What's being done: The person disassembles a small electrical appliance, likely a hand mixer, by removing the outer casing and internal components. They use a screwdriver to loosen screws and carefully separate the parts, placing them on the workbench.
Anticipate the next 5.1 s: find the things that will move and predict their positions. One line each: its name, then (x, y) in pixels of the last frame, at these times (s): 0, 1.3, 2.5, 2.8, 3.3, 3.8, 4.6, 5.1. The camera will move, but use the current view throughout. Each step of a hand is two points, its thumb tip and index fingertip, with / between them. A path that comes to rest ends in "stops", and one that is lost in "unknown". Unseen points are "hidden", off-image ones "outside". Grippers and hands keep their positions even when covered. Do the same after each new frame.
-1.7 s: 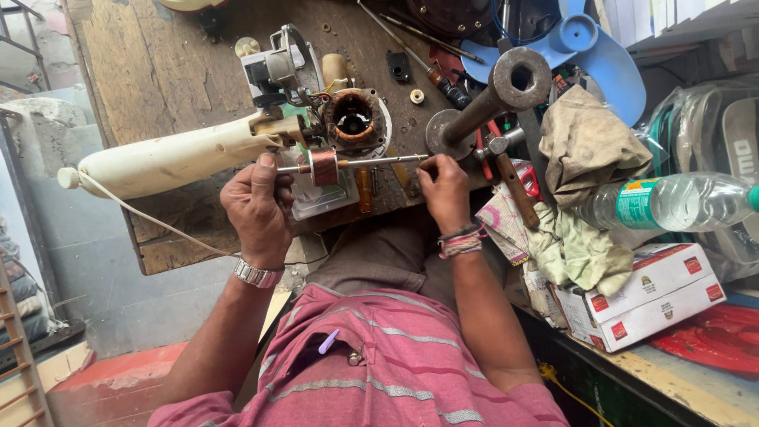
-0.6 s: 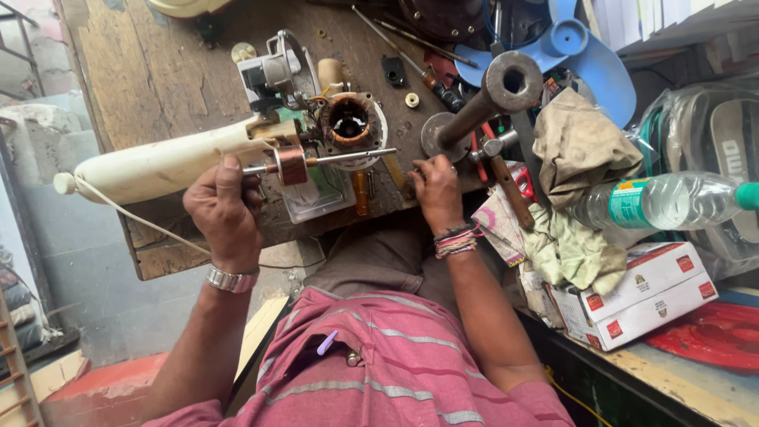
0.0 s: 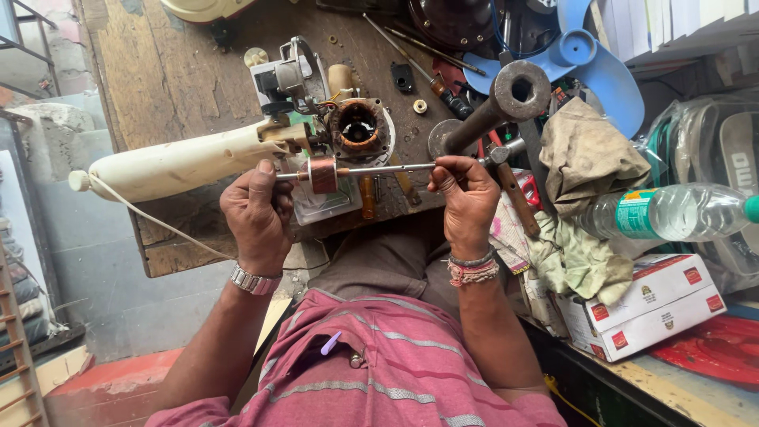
copper rotor with steel shaft: (323, 174) (245, 143) (280, 139) (309, 168) (337, 196) (295, 156) (341, 98) (345, 90)
left hand: (262, 166)/(276, 182) (176, 143)/(199, 168) (210, 142)/(231, 167) (243, 162)/(262, 190) (275, 187)/(291, 208) (209, 166)/(236, 192) (353, 101)/(313, 124) (359, 102)/(323, 117)
right hand: (436, 169)/(439, 158) (368, 36)/(363, 18) (424, 123)/(422, 107) (461, 162)/(453, 142) (435, 201)/(430, 181) (409, 221)/(423, 185) (448, 222)/(461, 205) (448, 223)/(462, 206)

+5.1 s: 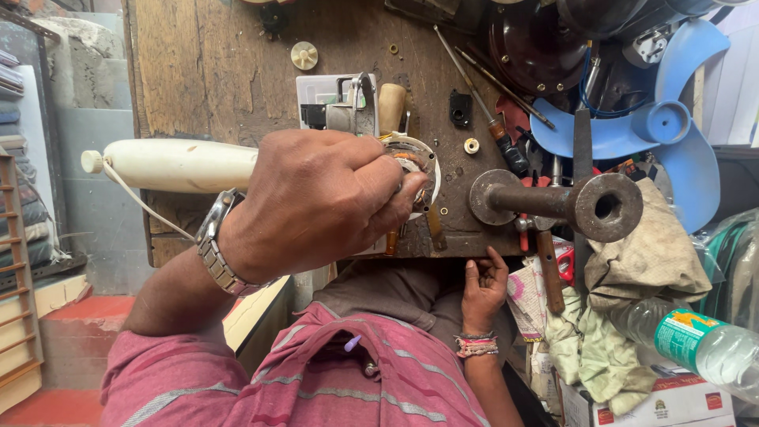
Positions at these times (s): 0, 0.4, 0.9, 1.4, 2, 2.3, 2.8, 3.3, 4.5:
metal motor end cover with black gearbox: (340, 109) (340, 109) (340, 109) (340, 109) (340, 109) (341, 103) (367, 122) (402, 184) (409, 183)
left hand: (419, 186)/(372, 194) (430, 205)/(385, 208) (410, 205)/(395, 203) (407, 183)/(383, 183) (370, 85)/(344, 77) (352, 134)/(321, 88) (371, 172)/(370, 76) (385, 213)/(453, 181) (391, 221)/(436, 126)
right hand: (470, 263)/(489, 249) (470, 262)/(489, 248) (469, 263)/(491, 248) (469, 266)/(488, 250) (469, 267)/(487, 251) (469, 266)/(485, 251) (465, 266)/(482, 251) (465, 266)/(480, 251) (459, 276)/(477, 261)

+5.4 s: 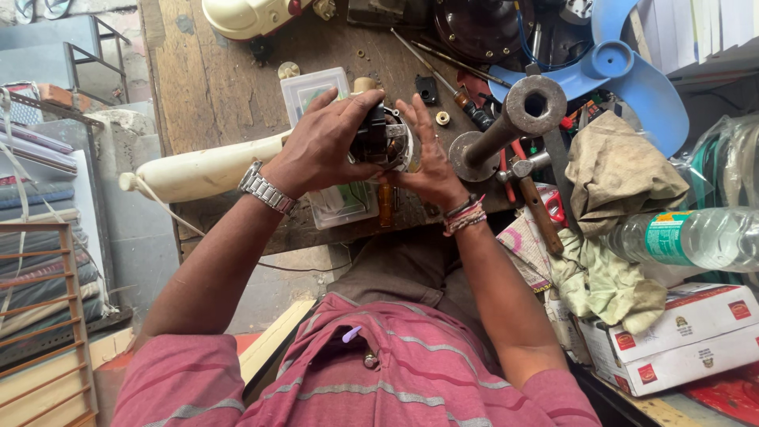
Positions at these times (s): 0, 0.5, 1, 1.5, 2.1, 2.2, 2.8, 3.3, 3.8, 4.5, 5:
metal motor end cover with black gearbox: (377, 135) (377, 133) (372, 106) (383, 93) (384, 125) (380, 119) (363, 121) (353, 124) stops
cream fan stand with motor stator: (231, 166) (231, 166) (377, 159) (374, 152) (238, 159) (239, 155) (231, 157) stops
left hand: (377, 176)/(380, 91) (360, 183)/(360, 86) (310, 173)/(319, 59) (301, 154)/(319, 44) (370, 176)/(372, 92) stops
right hand: (377, 182)/(418, 94) (362, 190)/(417, 102) (329, 190)/(413, 99) (328, 182)/(416, 90) (370, 182)/(409, 97) (373, 181)/(408, 98) (378, 161)/(376, 150) (370, 160)/(379, 142) (403, 140)/(387, 128) (371, 157)/(384, 132) (372, 158)/(386, 137)

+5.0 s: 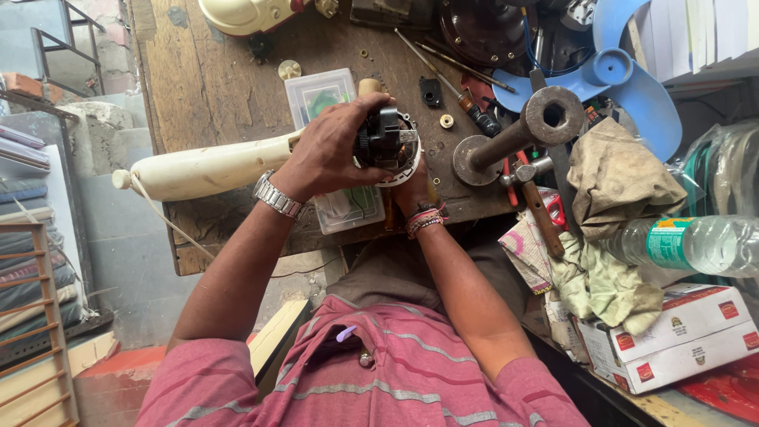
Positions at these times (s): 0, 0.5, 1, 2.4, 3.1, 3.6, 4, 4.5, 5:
small thin washer: (436, 180) (436, 180) (436, 180) hidden (434, 162) (432, 143) (432, 151) stops
left hand: (385, 177)/(385, 98) (384, 177)/(386, 100) (383, 178)/(385, 97) (396, 167)/(377, 85) (394, 171)/(379, 86) (400, 175)/(389, 86) (357, 179)/(358, 85) (348, 123)/(352, 118) (391, 173)/(388, 92)
right hand: (378, 162)/(392, 140) (381, 160)/(399, 137) (372, 164)/(400, 135) (437, 177)/(442, 175) (431, 167)/(435, 153) (436, 152)/(437, 137) (435, 158)/(436, 143) stops

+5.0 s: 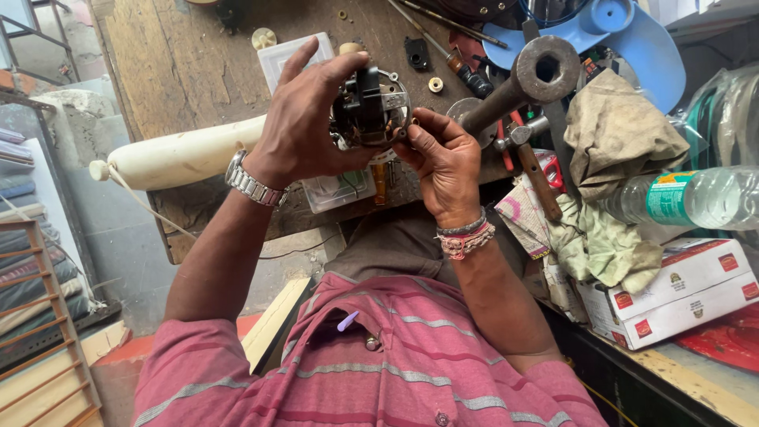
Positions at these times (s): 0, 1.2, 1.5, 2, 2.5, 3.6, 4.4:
metal motor end cover with black gearbox: (369, 104) (373, 107) (372, 103) (325, 70) (323, 68) (368, 114) (370, 114)
small thin washer: (413, 120) (422, 119) (417, 120) (389, 106) (369, 106) hidden hidden
left hand: (374, 147)/(361, 56) (340, 129)/(342, 109) (375, 157)/(350, 70) (337, 139)/(286, 13) (328, 138)/(297, 28) (368, 163)/(356, 63) (370, 158)/(362, 83)
right hand: (418, 129)/(416, 114) (422, 130)/(425, 113) (418, 132)/(420, 115) (396, 124)/(398, 101) (366, 120)/(367, 98) (409, 160)/(413, 146) (392, 158)/(394, 142)

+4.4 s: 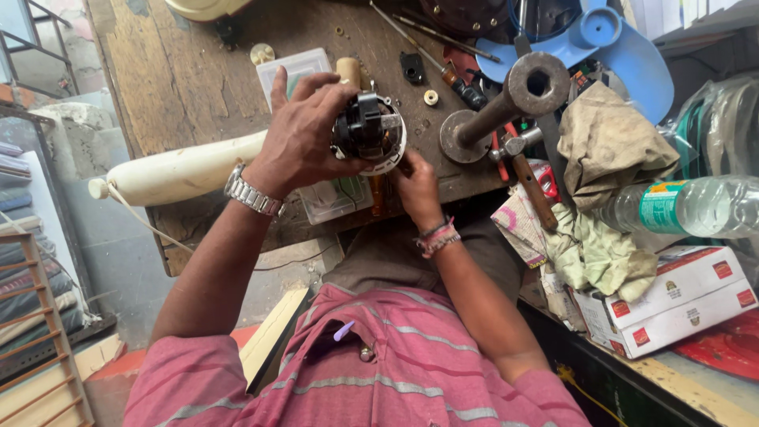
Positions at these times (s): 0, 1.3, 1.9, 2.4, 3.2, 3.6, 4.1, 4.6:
left hand: (367, 170)/(359, 96) (364, 170)/(359, 100) (366, 169)/(360, 98) (365, 171)/(360, 101) (363, 168)/(352, 89) (365, 163)/(345, 85) (365, 164)/(337, 60) (367, 162)/(332, 57)
right hand: (389, 168)/(391, 152) (367, 151)/(376, 135) (366, 156)/(379, 137) (367, 154)/(376, 142) (364, 157)/(375, 140) (420, 141)/(421, 128) (421, 122)/(421, 122) (420, 131)/(416, 125)

